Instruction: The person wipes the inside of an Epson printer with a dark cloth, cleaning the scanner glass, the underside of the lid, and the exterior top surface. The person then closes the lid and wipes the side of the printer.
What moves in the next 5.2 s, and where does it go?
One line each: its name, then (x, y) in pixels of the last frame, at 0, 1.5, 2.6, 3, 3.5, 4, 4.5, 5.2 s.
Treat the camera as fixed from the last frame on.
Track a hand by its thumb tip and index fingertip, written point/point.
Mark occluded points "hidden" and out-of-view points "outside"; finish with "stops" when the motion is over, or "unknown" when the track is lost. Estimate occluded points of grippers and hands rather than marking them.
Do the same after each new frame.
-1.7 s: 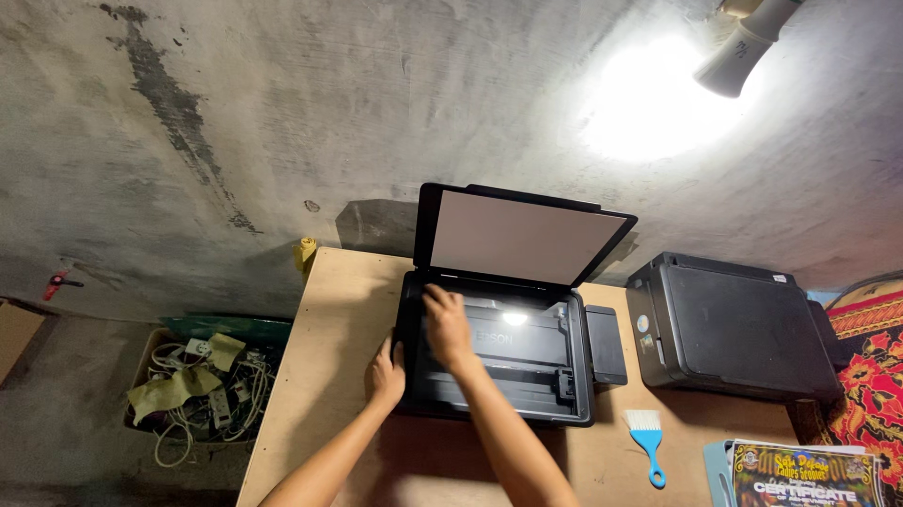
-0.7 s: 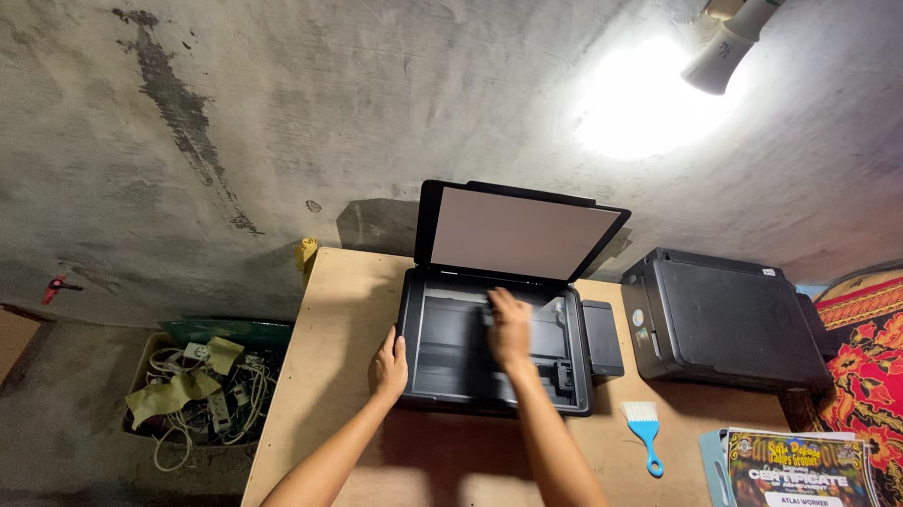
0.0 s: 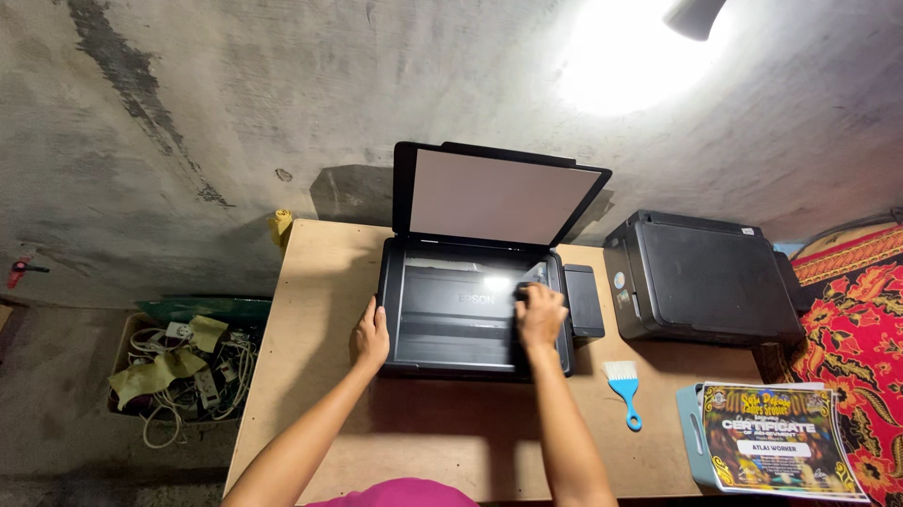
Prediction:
dark cloth: (523, 293) (503, 295) (526, 310) (402, 325) (544, 330) (426, 314) (491, 329) (401, 336)
left hand: (380, 308)/(374, 298) (374, 320)/(373, 308) stops
right hand: (519, 303)/(527, 290) (509, 305)/(505, 287) (525, 318)/(526, 303) (407, 344)/(392, 323) (538, 344)/(538, 323) (434, 335)/(419, 317) (489, 350)/(485, 326) (419, 349)/(401, 332)

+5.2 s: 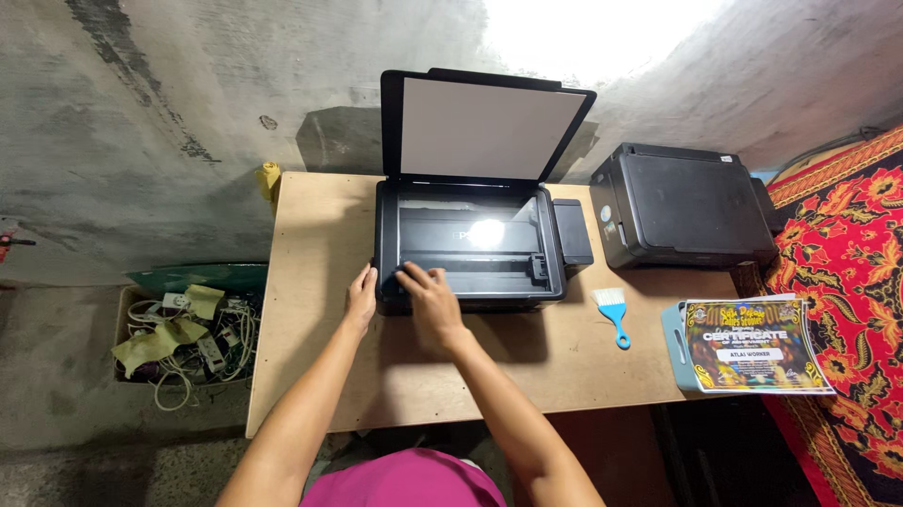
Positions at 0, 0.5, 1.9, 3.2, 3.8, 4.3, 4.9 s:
dark cloth: (401, 277) (522, 281) (536, 270) (475, 78) (597, 89) (496, 83) (546, 83)
left hand: (374, 268)/(371, 261) (371, 265)/(371, 259) (366, 267)/(366, 260) (411, 76)/(409, 103) (409, 67)/(407, 101) (408, 73)/(409, 99) (416, 69)/(415, 100)
right hand: (418, 290)/(400, 273) (517, 288)/(520, 280) (531, 288)/(532, 274) (474, 98)/(470, 65) (593, 105)/(605, 77) (492, 100)/(485, 66) (549, 93)/(551, 77)

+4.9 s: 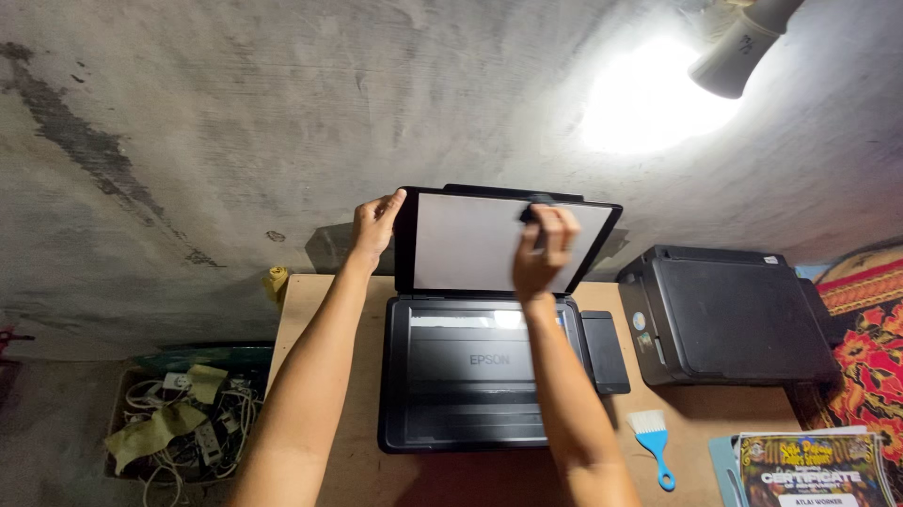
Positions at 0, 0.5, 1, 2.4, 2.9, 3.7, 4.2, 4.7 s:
dark cloth: (533, 213) (493, 211) (572, 216) (431, 219) (611, 235) (493, 225) (561, 244) (446, 243)
right hand: (537, 221)/(537, 208) (492, 224)/(491, 205) (572, 220)/(578, 203) (427, 231)/(426, 213) (613, 238)/(623, 230) (493, 234)/(492, 225) (565, 245)/(574, 235) (449, 256)/(446, 242)

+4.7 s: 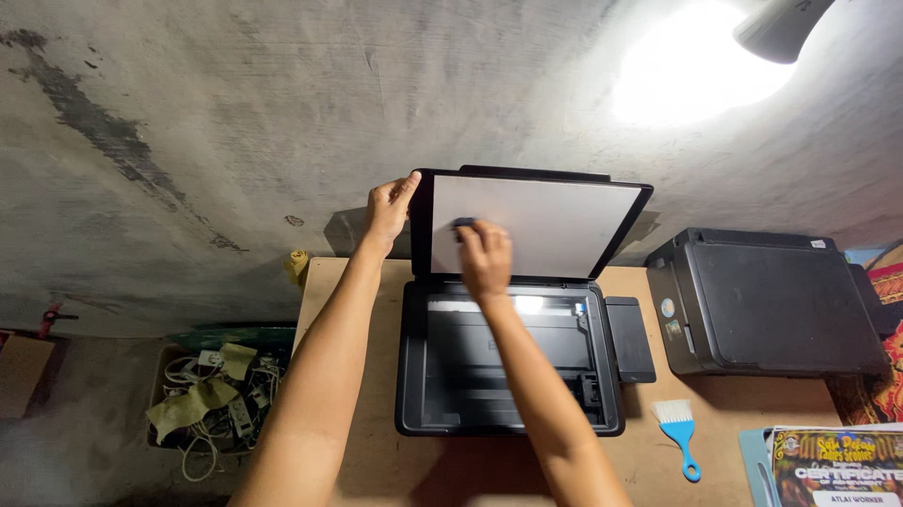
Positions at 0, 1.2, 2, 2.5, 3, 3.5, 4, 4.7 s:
dark cloth: (464, 228) (516, 241) (430, 261) (589, 265) (445, 268) (504, 277) (571, 276) (475, 260)
right hand: (467, 241)/(465, 227) (518, 245)/(519, 237) (431, 275)/(426, 262) (588, 268)/(595, 261) (447, 282)/(440, 269) (505, 291)/(497, 280) (569, 292)/(565, 278) (473, 271)/(472, 259)

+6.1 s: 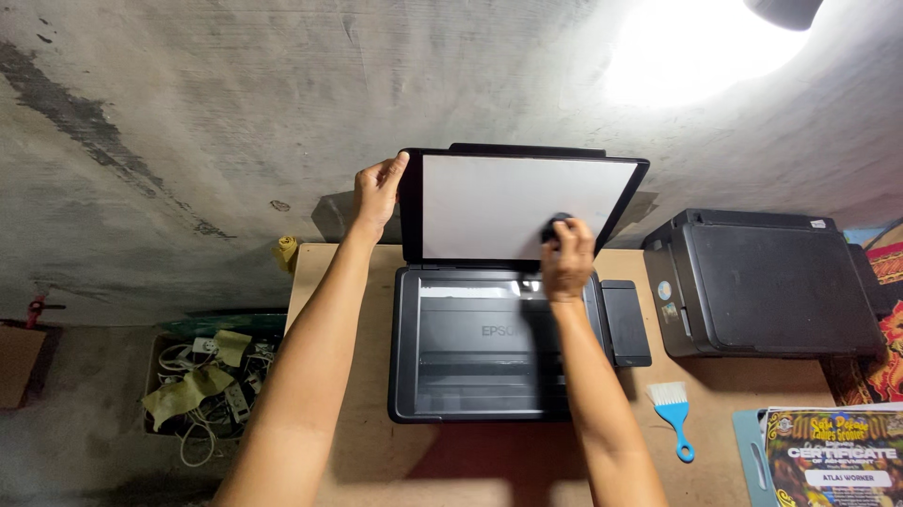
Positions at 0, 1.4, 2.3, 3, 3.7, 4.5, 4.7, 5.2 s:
dark cloth: (557, 228) (618, 228) (617, 222) (469, 180) (529, 190) (635, 175) (662, 167) (598, 234)
left hand: (405, 154)/(407, 180) (408, 153)/(410, 181) (404, 153)/(404, 181) (405, 155)/(397, 188) (405, 157)/(406, 184) (403, 163)/(407, 188) (397, 169)/(402, 183) (393, 169)/(396, 176)
right hand: (555, 238)/(559, 221) (624, 234)/(628, 215) (611, 223)/(618, 213) (469, 194)/(465, 169) (522, 207)/(529, 180) (628, 180)/(636, 168) (652, 183)/(658, 168) (598, 248)/(593, 240)

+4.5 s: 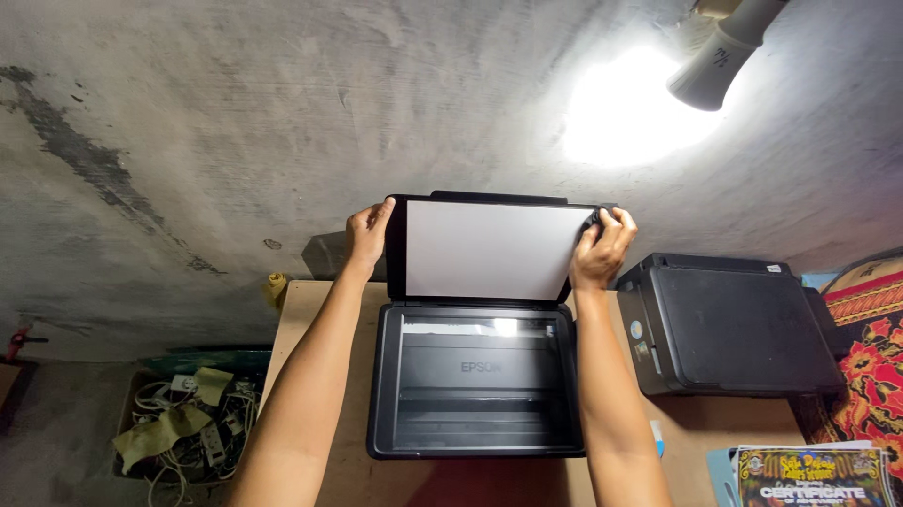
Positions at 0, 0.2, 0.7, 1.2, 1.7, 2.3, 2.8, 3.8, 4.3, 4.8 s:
dark cloth: (601, 218) (624, 212) (570, 271) (581, 262) (557, 278) (586, 220) (529, 299) (518, 301) (531, 211) (493, 299)
right hand: (596, 223)/(602, 213) (616, 226)/(620, 213) (570, 284)/(565, 276) (591, 267)/(584, 253) (559, 292)/(552, 278) (584, 232)/(580, 214) (532, 312)/(522, 297) (519, 314)/(511, 299) (526, 228)/(522, 208) (501, 319)/(485, 302)

